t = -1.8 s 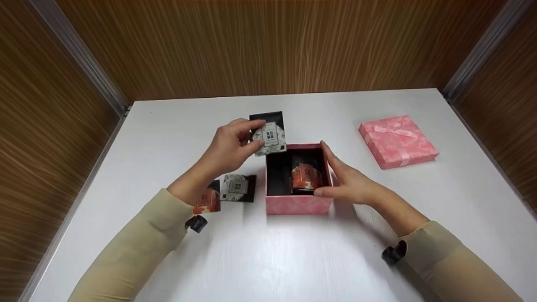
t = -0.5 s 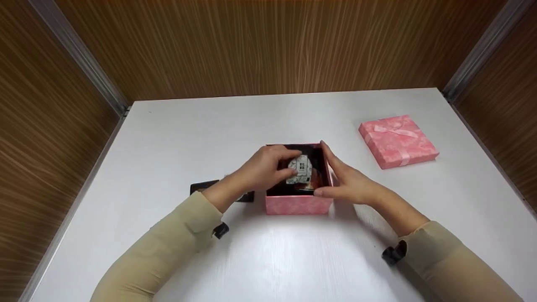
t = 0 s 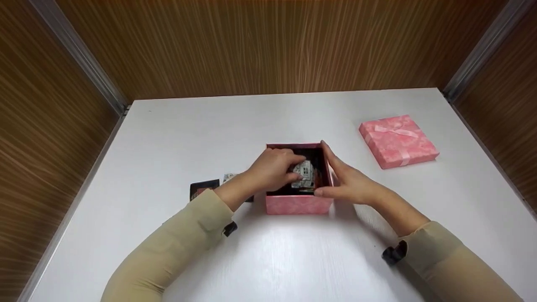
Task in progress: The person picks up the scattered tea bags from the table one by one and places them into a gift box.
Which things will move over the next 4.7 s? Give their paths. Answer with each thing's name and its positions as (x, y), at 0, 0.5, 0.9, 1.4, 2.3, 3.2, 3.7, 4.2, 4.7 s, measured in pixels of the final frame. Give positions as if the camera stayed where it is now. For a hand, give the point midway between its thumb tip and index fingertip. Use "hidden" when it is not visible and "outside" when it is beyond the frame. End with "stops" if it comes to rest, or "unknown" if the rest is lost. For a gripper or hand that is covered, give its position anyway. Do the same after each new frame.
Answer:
red and black tea bag: (203, 190) (203, 190) (203, 190) (203, 190) (203, 190) (205, 196) (205, 193) (202, 186) (203, 177)
left hand: (309, 168) (308, 171) (310, 172) (305, 148) (209, 173) (210, 191) (209, 189) (205, 180) (204, 169)

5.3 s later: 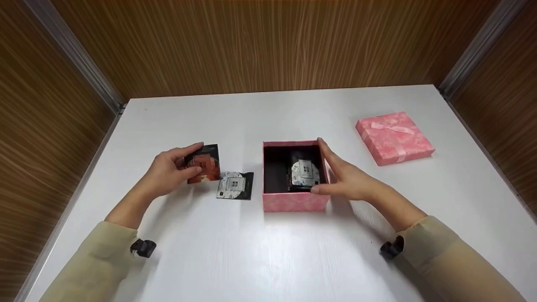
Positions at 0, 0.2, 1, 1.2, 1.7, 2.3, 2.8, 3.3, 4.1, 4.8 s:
red and black tea bag: (202, 164) (207, 159) (264, 145) (281, 148) (296, 157) (298, 167) (303, 170) stops
left hand: (207, 155) (213, 152) (269, 142) (285, 145) (304, 154) (308, 163) (308, 168) (307, 169) (271, 134) (240, 170)

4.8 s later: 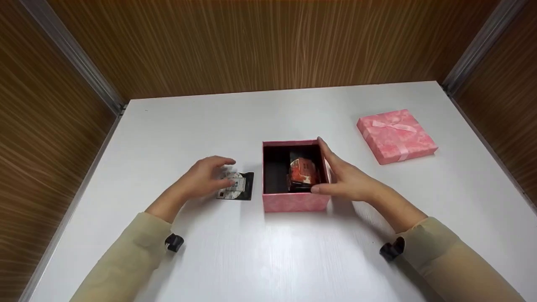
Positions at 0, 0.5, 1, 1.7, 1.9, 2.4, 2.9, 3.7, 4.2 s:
white and black tea bag: (236, 185) (235, 185) (230, 185) (226, 161) (222, 155) (240, 151) (270, 153) (291, 160) (297, 166)
left hand: (240, 170) (245, 175) (242, 173) (235, 147) (235, 140) (257, 139) (282, 144) (299, 151) (305, 159)

